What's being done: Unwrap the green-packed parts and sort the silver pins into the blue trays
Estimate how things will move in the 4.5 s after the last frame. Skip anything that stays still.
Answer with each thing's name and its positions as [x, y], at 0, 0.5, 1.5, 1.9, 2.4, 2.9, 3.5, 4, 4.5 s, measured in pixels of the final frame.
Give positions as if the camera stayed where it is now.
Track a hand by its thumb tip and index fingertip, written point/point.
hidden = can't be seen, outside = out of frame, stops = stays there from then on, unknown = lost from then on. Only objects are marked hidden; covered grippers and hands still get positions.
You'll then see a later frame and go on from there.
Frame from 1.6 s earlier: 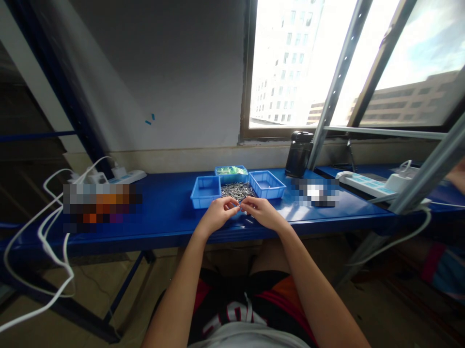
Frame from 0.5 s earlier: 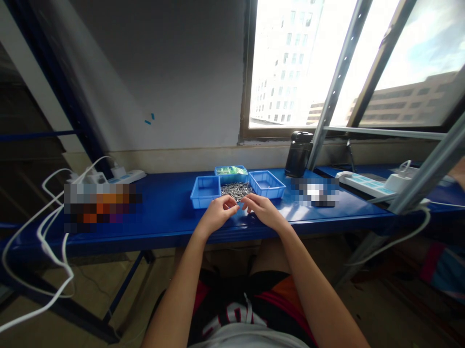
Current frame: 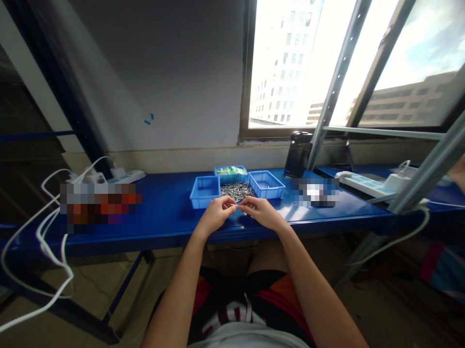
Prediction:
left hand: [238, 206]/[237, 208] [237, 201]/[237, 207] [237, 201]/[238, 197] [238, 204]/[240, 194] [237, 202]/[240, 198] [238, 207]/[238, 210] [237, 207]/[235, 208] [240, 207]/[242, 204] [240, 208]/[241, 206]

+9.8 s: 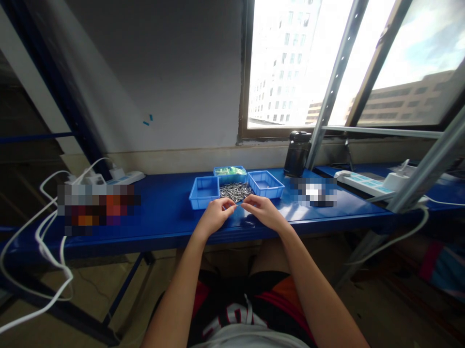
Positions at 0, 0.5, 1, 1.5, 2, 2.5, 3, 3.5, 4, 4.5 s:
small silver pin: [240, 204] [240, 203] [260, 178] hidden hidden hidden hidden hidden hidden hidden
right hand: [243, 205]/[243, 208] [244, 203]/[241, 206] [253, 192]/[258, 178] [247, 199]/[245, 192] [243, 203]/[239, 198] [246, 202]/[244, 202] [245, 205]/[244, 200] [246, 203]/[245, 200] [248, 203]/[248, 197] [247, 203]/[248, 198]

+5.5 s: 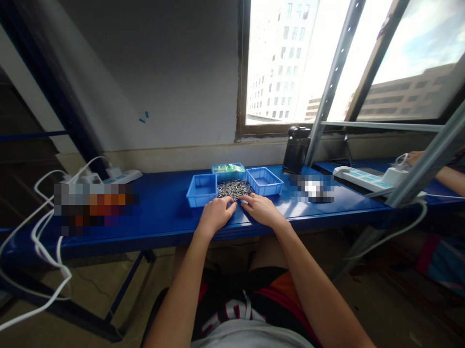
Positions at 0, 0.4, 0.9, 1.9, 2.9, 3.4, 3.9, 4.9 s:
left hand: [235, 204]/[233, 205] [236, 205]/[234, 205] [236, 204]/[234, 206] [240, 207]/[240, 208] [242, 211]/[242, 210] [237, 206]/[237, 207] [243, 209]/[244, 203] [238, 208]/[237, 209]
right hand: [243, 203]/[239, 197] [243, 203]/[240, 198] [243, 203]/[243, 205] stops

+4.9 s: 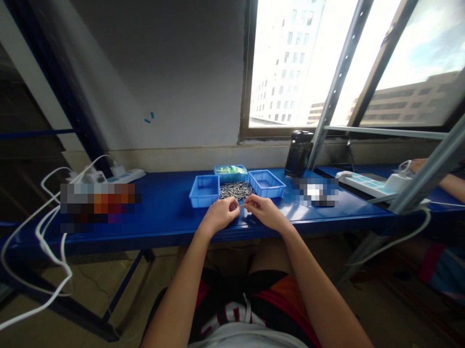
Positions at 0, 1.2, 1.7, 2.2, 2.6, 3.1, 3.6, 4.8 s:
left hand: [240, 210]/[239, 210] [240, 203]/[241, 202] [242, 206]/[242, 205] [245, 210]/[246, 207] [239, 206]/[239, 207] [241, 209]/[240, 210] [244, 210]/[246, 207] [228, 194]/[227, 196]

